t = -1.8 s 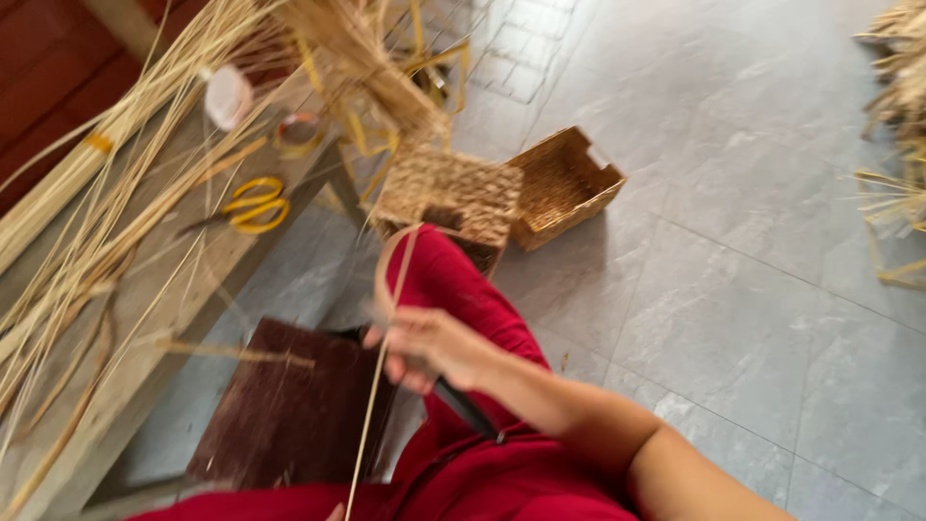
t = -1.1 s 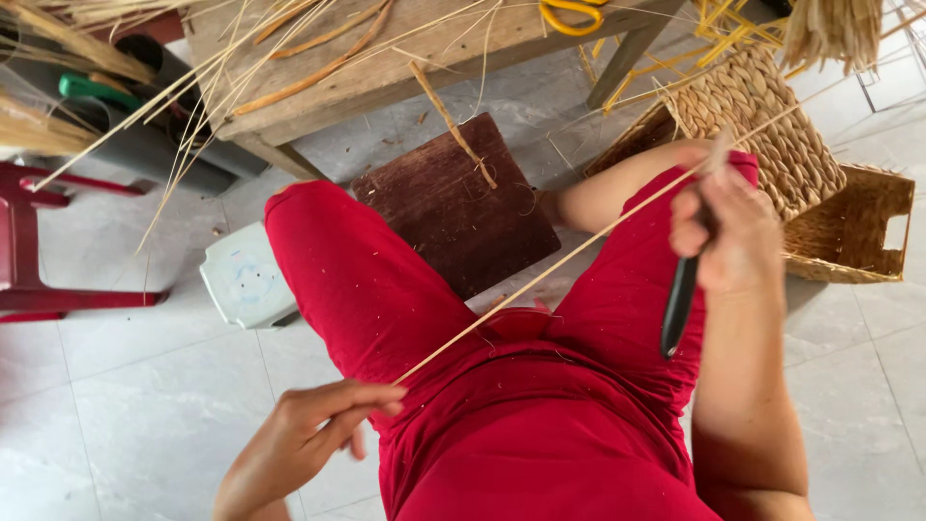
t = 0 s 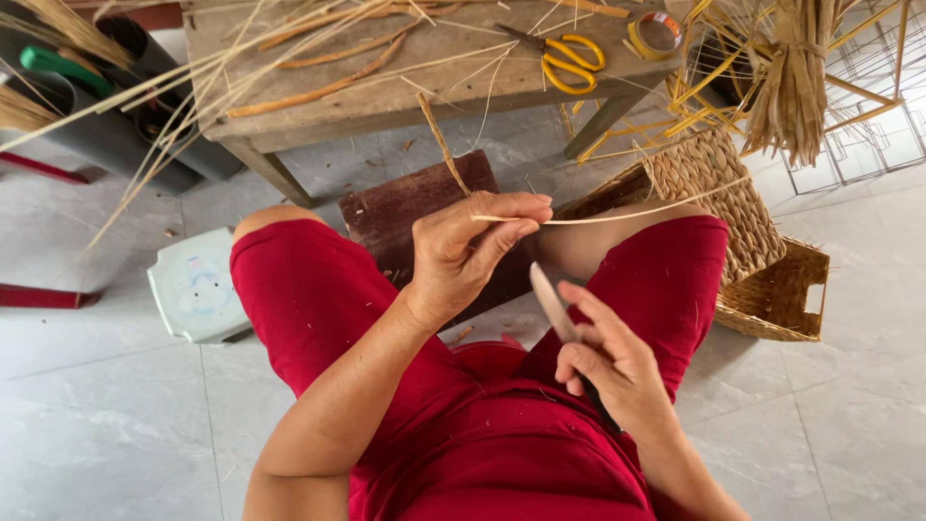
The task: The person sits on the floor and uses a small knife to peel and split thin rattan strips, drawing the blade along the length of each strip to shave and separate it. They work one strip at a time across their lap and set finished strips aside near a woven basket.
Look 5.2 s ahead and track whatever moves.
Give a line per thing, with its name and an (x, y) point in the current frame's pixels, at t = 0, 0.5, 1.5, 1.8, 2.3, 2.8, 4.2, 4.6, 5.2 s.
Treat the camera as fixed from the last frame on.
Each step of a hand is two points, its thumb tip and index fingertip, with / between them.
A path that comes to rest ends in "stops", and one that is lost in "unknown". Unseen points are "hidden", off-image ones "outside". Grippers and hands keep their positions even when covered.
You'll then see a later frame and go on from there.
black-handled knife: (574, 344) (534, 322) (549, 311) (551, 311) (551, 312) (549, 308) (567, 305) (548, 298) (551, 304)
thin rattan strip: (615, 217) (631, 229) (640, 228) (640, 229) (641, 226) (641, 222) (645, 213) (643, 201) (660, 233)
left hand: (531, 223)/(537, 203) (562, 256)/(561, 224) (578, 277)/(577, 245) (577, 277)/(576, 243) (575, 273)/(571, 242) (576, 269)/(577, 235) (573, 267)/(585, 237) (571, 258)/(583, 231) (577, 276)/(591, 246)
right hand: (569, 347)/(561, 299) (536, 339)/(550, 249) (550, 333)/(563, 261) (550, 332)/(564, 263) (551, 331)/(561, 265) (546, 322)/(565, 265) (582, 312)/(572, 270) (549, 316)/(572, 260) (550, 321)/(565, 277)

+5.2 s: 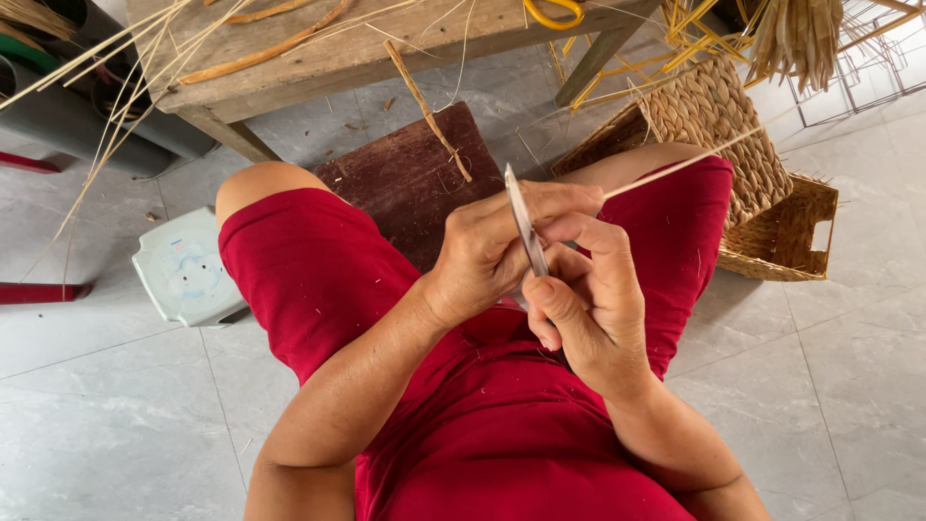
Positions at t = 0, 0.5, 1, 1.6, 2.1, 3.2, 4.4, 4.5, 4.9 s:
black-handled knife: (537, 263) (529, 275) (549, 249) (546, 288) (544, 296) (556, 298) (566, 278) (561, 283) (589, 267)
thin rattan strip: (651, 177) (643, 161) (650, 171) (655, 190) (667, 211) (695, 198) (683, 195) (672, 193) (632, 221)
left hand: (564, 231)/(575, 197) (576, 239)/(576, 203) (536, 231)/(548, 193) (536, 267)/(525, 254) (532, 262)/(522, 252) (551, 267)/(544, 260) (542, 298)/(546, 269) (526, 296)/(534, 277) (438, 336)/(450, 316)
right hand: (536, 281)/(550, 233) (531, 291)/(545, 242) (545, 266)/(566, 229) (547, 292)/(560, 271) (545, 298)/(545, 245) (559, 301)/(558, 261) (561, 285)/(574, 258) (558, 286)/(568, 261) (588, 262)/(593, 248)

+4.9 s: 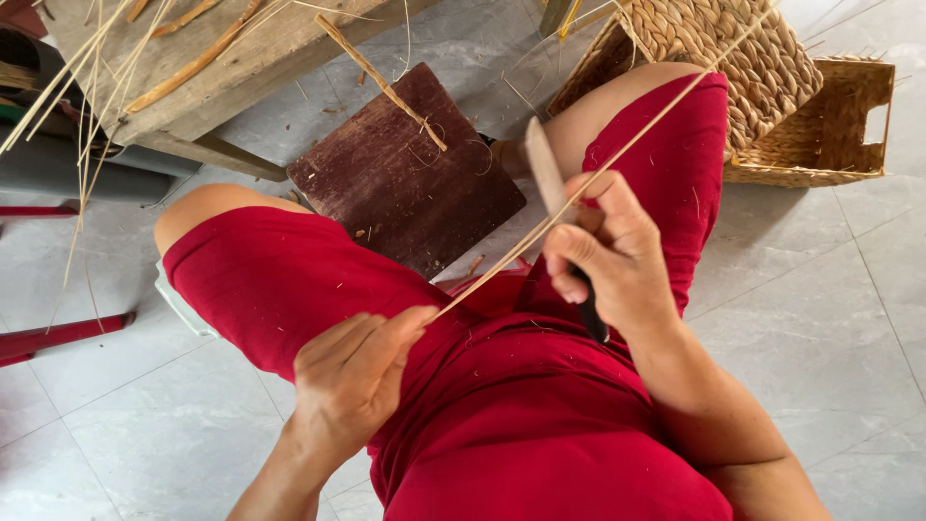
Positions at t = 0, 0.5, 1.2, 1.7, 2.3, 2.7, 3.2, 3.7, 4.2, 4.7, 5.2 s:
black-handled knife: (564, 229) (531, 249) (590, 222) (529, 256) (589, 223) (522, 254) (608, 223) (530, 255) (603, 217) (556, 232) (607, 216)
thin rattan strip: (600, 171) (591, 190) (592, 197) (590, 176) (577, 205) (560, 206) (552, 230) (547, 221) (549, 231) (542, 227) (539, 238)
left hand: (415, 329)/(419, 308) (453, 350)/(442, 273) (408, 366)/(422, 340) (481, 322)/(484, 277) (395, 345)/(409, 314) (474, 306)/(476, 267) (396, 350)/(413, 314) (484, 299)/(485, 259) (416, 338)/(428, 305) (488, 288)/(492, 247) (460, 311)/(472, 271)
right hand: (561, 225)/(567, 207) (526, 265)/(541, 240) (576, 220)/(581, 201) (525, 268)/(536, 244) (575, 219)/(582, 200) (516, 266)/(528, 243) (593, 205)/(603, 191) (525, 258)/(538, 239) (588, 208)/(595, 191) (546, 239)/(558, 216) (587, 203)/(591, 189)

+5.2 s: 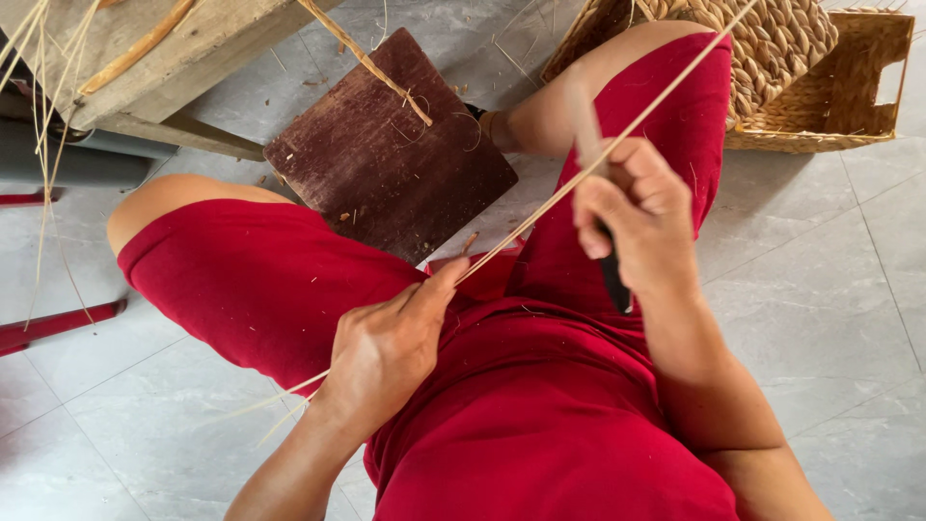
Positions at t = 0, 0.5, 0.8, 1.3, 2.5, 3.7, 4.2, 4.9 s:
black-handled knife: (600, 195) (527, 229) (561, 213) (533, 226) (553, 226) (613, 197) (566, 217) (579, 209)
thin rattan strip: (528, 221) (521, 217) (522, 223) (522, 223) (522, 234) (519, 242) stops
left hand: (447, 300)/(458, 258) (479, 281)/(481, 238) (446, 297)/(462, 261) (478, 290)/(476, 246) (467, 287)/(480, 259) (439, 316)/(447, 283) (471, 288)/(480, 259) (485, 282)/(490, 252)
right hand: (579, 182)/(583, 167) (521, 232)/(527, 213) (557, 200)/(561, 189) (526, 231)/(535, 213) (545, 225)/(551, 214) (598, 188)/(607, 180) (553, 216)/(556, 204) (565, 210)/(568, 196)

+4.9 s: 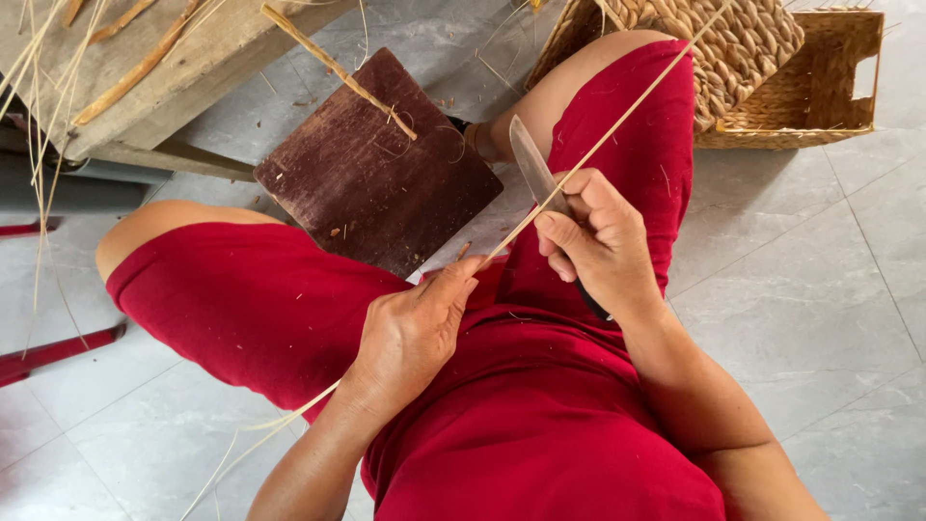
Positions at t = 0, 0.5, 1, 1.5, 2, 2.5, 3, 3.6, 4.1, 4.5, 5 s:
black-handled knife: (557, 214) (661, 162) (653, 168) (777, 149) (582, 202) (595, 141) (702, 9) outside stops
thin rattan strip: (499, 247) (514, 247) (501, 257) (440, 259) (458, 251) (437, 215) (360, 179) (338, 167) (332, 155) (337, 158) (345, 166)
yellow-handled scissors: hidden hidden hidden hidden hidden outside outside outside outside (496, 69) (505, 71)
left hand: (471, 289)/(474, 259) (423, 323)/(433, 299) (429, 323)/(435, 285) (400, 308)/(414, 285) (445, 273)/(456, 261) (422, 240)/(437, 225) (364, 200)/(378, 186) (344, 184)/(363, 174) (338, 169)/(358, 157) (342, 170)/(363, 161) (350, 175)/(371, 165)
right hand: (546, 215)/(549, 202) (651, 147)/(648, 147) (638, 153)/(634, 154) (786, 100)/(779, 102) (552, 187)/(530, 178) (571, 128)/(555, 130) (678, 32)/outside outside outside (493, 100)/(476, 34) (487, 98)/(484, 71)

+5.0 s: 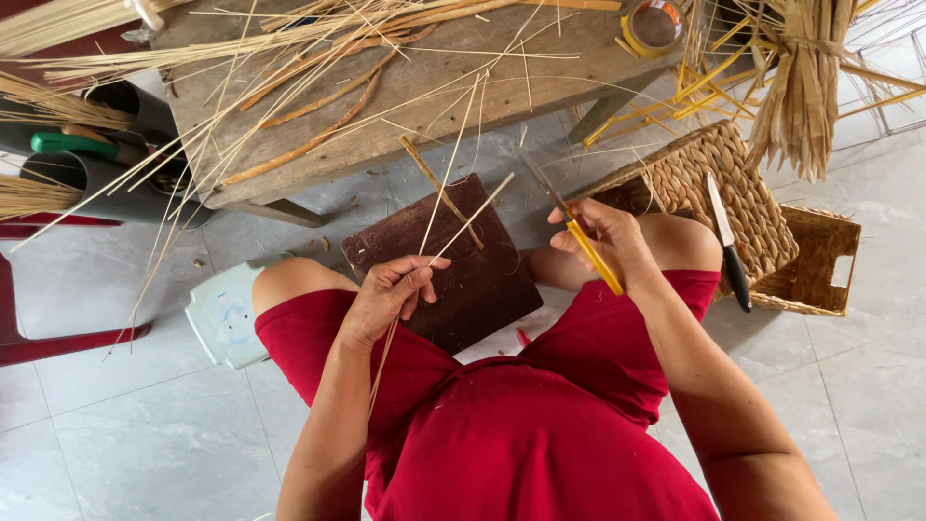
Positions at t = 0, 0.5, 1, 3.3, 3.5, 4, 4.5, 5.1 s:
thin rattan strip: (424, 260) (424, 254) (443, 259) (535, 304) (539, 299) (518, 308) (497, 308) (486, 311)
yellow-handled scissors: (573, 224) (525, 86) (520, 76) stops
left hand: (428, 270)/(444, 263) (426, 269)/(442, 265) (443, 274)/(456, 279) (525, 315)/(535, 316) (536, 308)/(546, 308) (503, 322)/(512, 322) (491, 313)/(500, 317) (468, 320)/(483, 314)
right hand: (553, 240)/(554, 217) (507, 93)/(539, 49) (463, 220)/(447, 213) (922, 195)/(922, 180) (710, 224)/(705, 209) (915, 141)/(925, 114) unknown

